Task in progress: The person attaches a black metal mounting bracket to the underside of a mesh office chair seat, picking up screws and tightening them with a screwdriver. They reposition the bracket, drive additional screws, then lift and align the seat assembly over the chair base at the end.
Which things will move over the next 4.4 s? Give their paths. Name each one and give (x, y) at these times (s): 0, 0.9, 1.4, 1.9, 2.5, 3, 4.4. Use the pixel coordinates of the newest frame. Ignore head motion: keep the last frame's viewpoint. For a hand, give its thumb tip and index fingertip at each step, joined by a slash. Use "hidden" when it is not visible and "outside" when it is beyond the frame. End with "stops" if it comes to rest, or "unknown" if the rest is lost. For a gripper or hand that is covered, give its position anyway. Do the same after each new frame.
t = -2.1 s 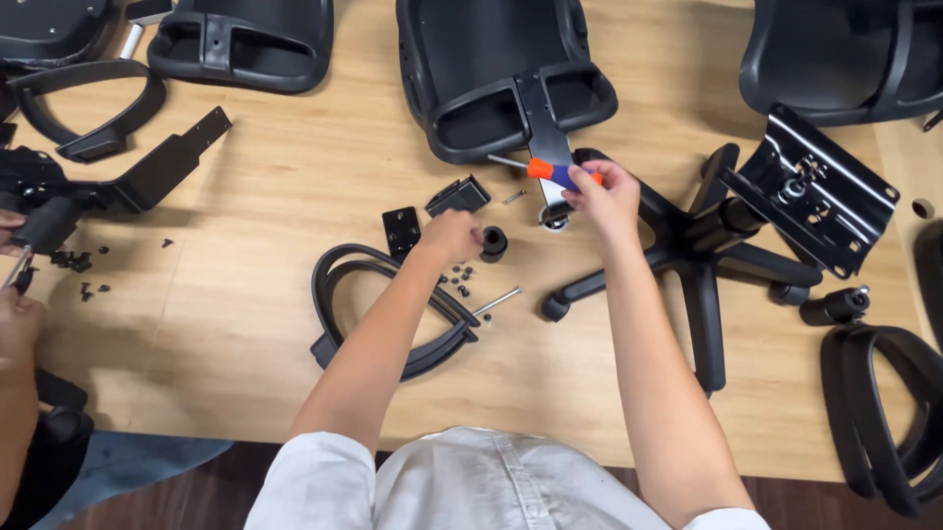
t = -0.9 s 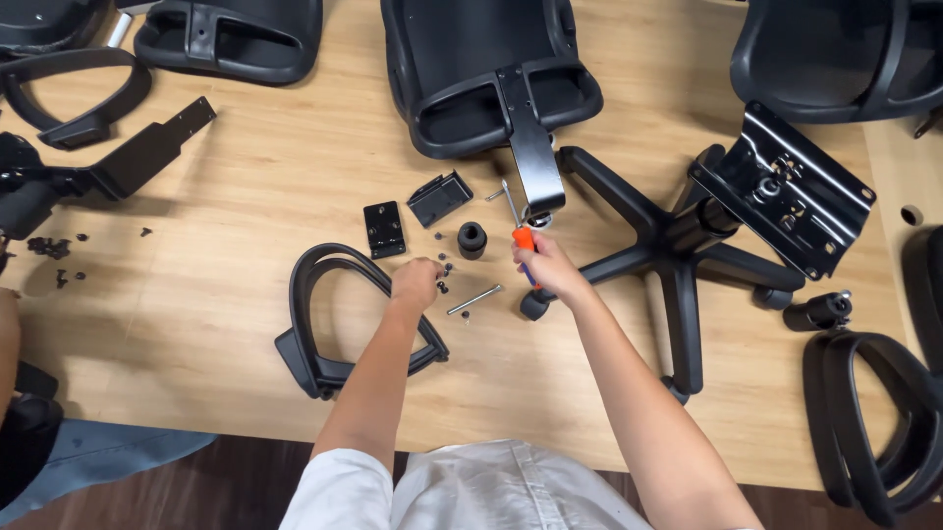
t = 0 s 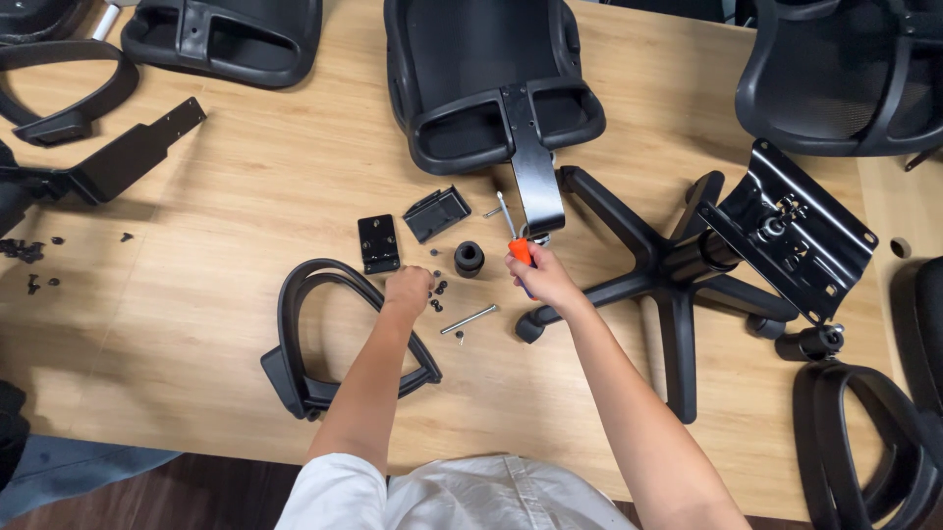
orange and blue screwdriver: (519, 247) (507, 247) (520, 243) (535, 235) (526, 230) (520, 234) (524, 223)
small black screw: hidden (474, 262) (485, 258) (496, 251) (482, 245) hidden hidden
left hand: (424, 287)/(430, 289) (473, 265)/(474, 255) (482, 262)/(480, 246) (498, 255)/(500, 237) (478, 255)/(479, 245) (420, 281)/(429, 272) (396, 296)/(392, 286)
right hand: (505, 257)/(506, 256) (483, 271)/(483, 256) (492, 266)/(493, 253) (502, 263)/(503, 247) (498, 256)/(498, 236) (499, 248)/(501, 239) (506, 235)/(506, 229)

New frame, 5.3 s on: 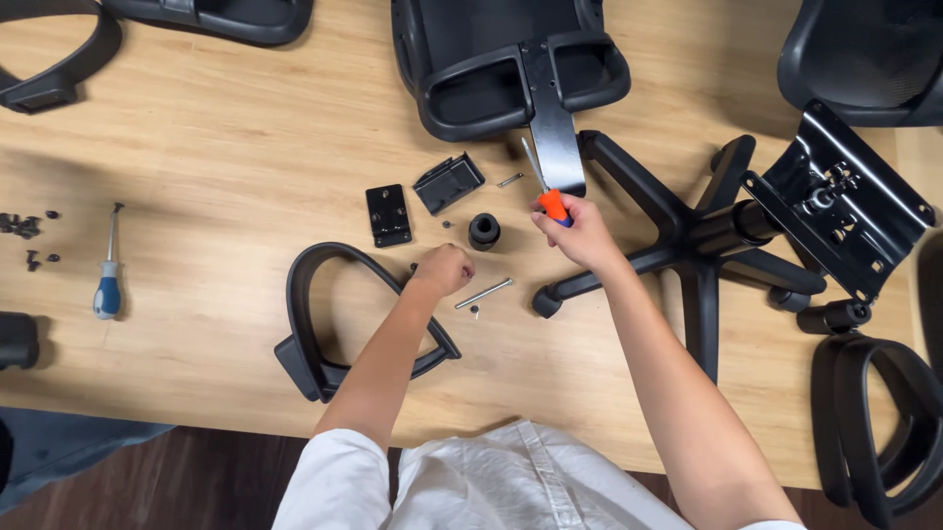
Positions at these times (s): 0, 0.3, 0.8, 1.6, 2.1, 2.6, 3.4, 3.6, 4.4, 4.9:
orange and blue screwdriver: (551, 202) (549, 203) (547, 200) (530, 204) (516, 200) (501, 204) (504, 205) (504, 204) (517, 159) (533, 150)
small black screw: hidden hidden hidden hidden hidden hidden hidden hidden (474, 162) (495, 157)
left hand: (464, 277)/(470, 274) (456, 280)/(468, 279) (443, 280)/(452, 278) (412, 254)/(426, 237) (407, 250)/(424, 237) (419, 255)/(434, 252) (413, 249)/(424, 244) (416, 262)/(422, 252) (466, 166)/(470, 157) (487, 164)/(500, 155)
right hand: (533, 216)/(533, 211) (532, 216)/(531, 211) (529, 214)/(529, 209) (516, 214)/(518, 215) (503, 207)/(509, 207) (485, 224)/(498, 193) (487, 220)/(501, 197) (487, 222)/(500, 193) (486, 170)/(483, 154) (491, 164)/(496, 154)

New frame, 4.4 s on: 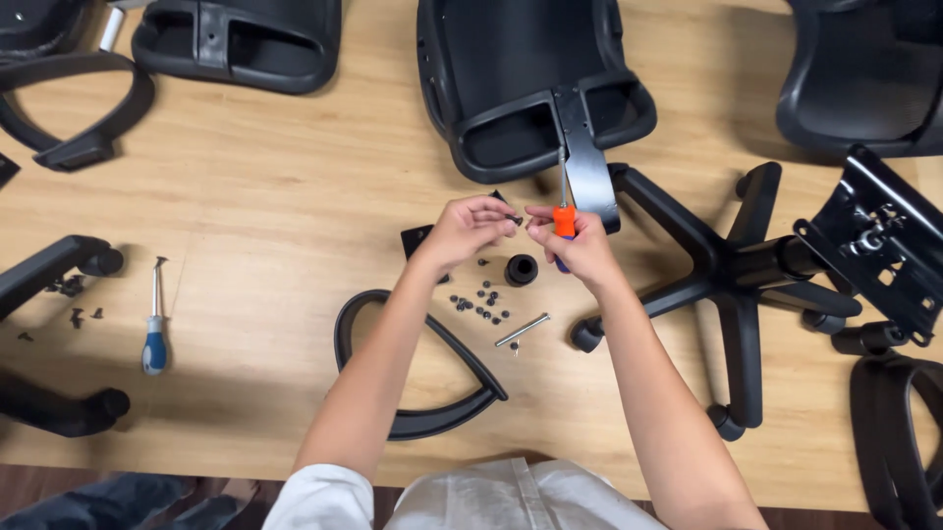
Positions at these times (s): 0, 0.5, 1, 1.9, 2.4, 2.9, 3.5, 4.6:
orange and blue screwdriver: (563, 218) (584, 215) (609, 188) (626, 110) (613, 107) (611, 103) (604, 99) hidden
small black screw: (517, 219) (543, 219) (553, 175) (566, 116) (568, 118) (566, 118) hidden hidden
left hand: (509, 224)/(513, 214) (534, 224)/(545, 213) (572, 202)/(576, 187) (568, 124)/(571, 102) (569, 125)/(570, 107) (570, 125)/(576, 112) (576, 121)/(576, 112) (602, 95)/(614, 71)
right hand: (532, 230)/(527, 212) (542, 231)/(546, 219) (577, 199)/(576, 196) (633, 117)/(638, 104) (622, 117)/(619, 99) (619, 111)/(617, 93) (603, 99)/(613, 83) (602, 89)/(611, 78)

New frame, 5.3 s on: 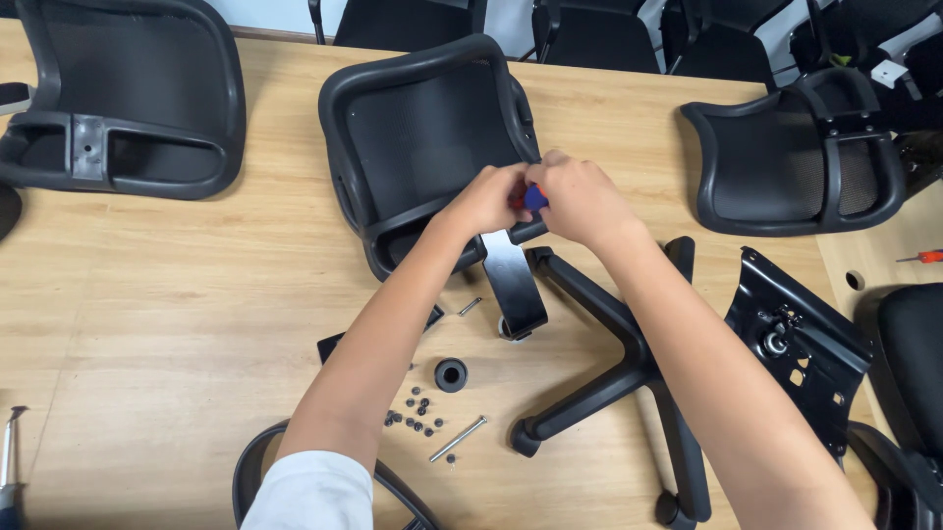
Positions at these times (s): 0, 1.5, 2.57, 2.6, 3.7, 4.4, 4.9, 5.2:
left hand: (527, 218)/(531, 189) (528, 228)/(532, 204) (542, 233)/(535, 206) (541, 231)/(533, 207) (541, 225)/(542, 197) (543, 243)/(545, 199) (548, 242)/(542, 198) (533, 227)/(541, 190)
right hand: (540, 208)/(533, 184) (549, 219)/(537, 198) (532, 219)/(561, 212) (532, 219)/(564, 214) (544, 221)/(545, 196) (535, 207)/(562, 206) (531, 209)/(561, 209) (543, 219)/(546, 199)

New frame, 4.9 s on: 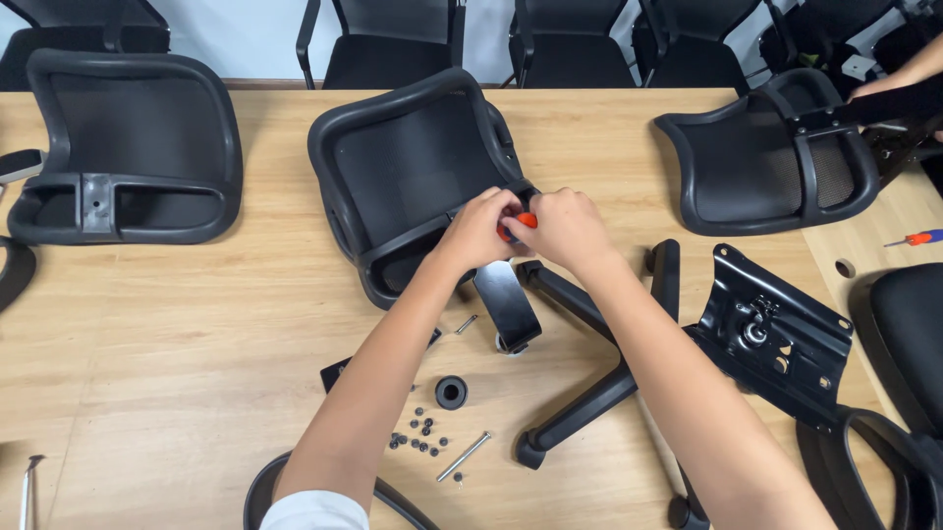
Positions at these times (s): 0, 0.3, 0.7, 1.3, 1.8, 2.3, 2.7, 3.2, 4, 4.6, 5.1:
orange and blue screwdriver: (520, 224) (519, 220) (522, 222) (522, 224) (519, 224) (527, 216) (510, 250) (500, 274) (547, 276) (518, 239) (505, 236)
black plastic bracket cover: (433, 336) (433, 336) (433, 336) (433, 336) (433, 336) (433, 336) (433, 336) (413, 335) (435, 294) (481, 253) (471, 248)
left hand: (529, 253)/(519, 212) (515, 240)/(518, 204) (516, 240)/(521, 214) (516, 240)/(527, 209) (523, 243)/(519, 214) (462, 230)/(459, 222) (459, 270)/(454, 269) (421, 363)/(409, 349) (412, 309)/(417, 312) (478, 255)/(471, 252) (468, 254)/(450, 259)
right hand: (509, 223)/(539, 220) (520, 231)/(520, 211) (514, 239)/(518, 210) (519, 235)/(523, 214) (517, 237)/(532, 224) (549, 212)/(564, 214) (529, 282)/(514, 270) (507, 306)/(498, 289) (523, 276)/(511, 276) (497, 246)/(499, 250) (486, 244)/(496, 247)

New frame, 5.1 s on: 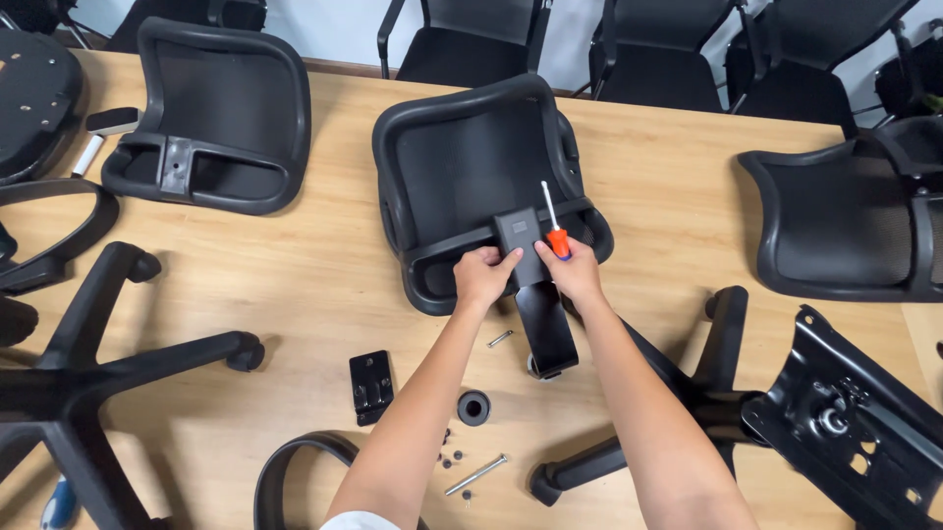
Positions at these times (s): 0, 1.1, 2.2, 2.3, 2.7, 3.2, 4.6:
left hand: (519, 252)/(500, 254) (525, 260)/(517, 261) stops

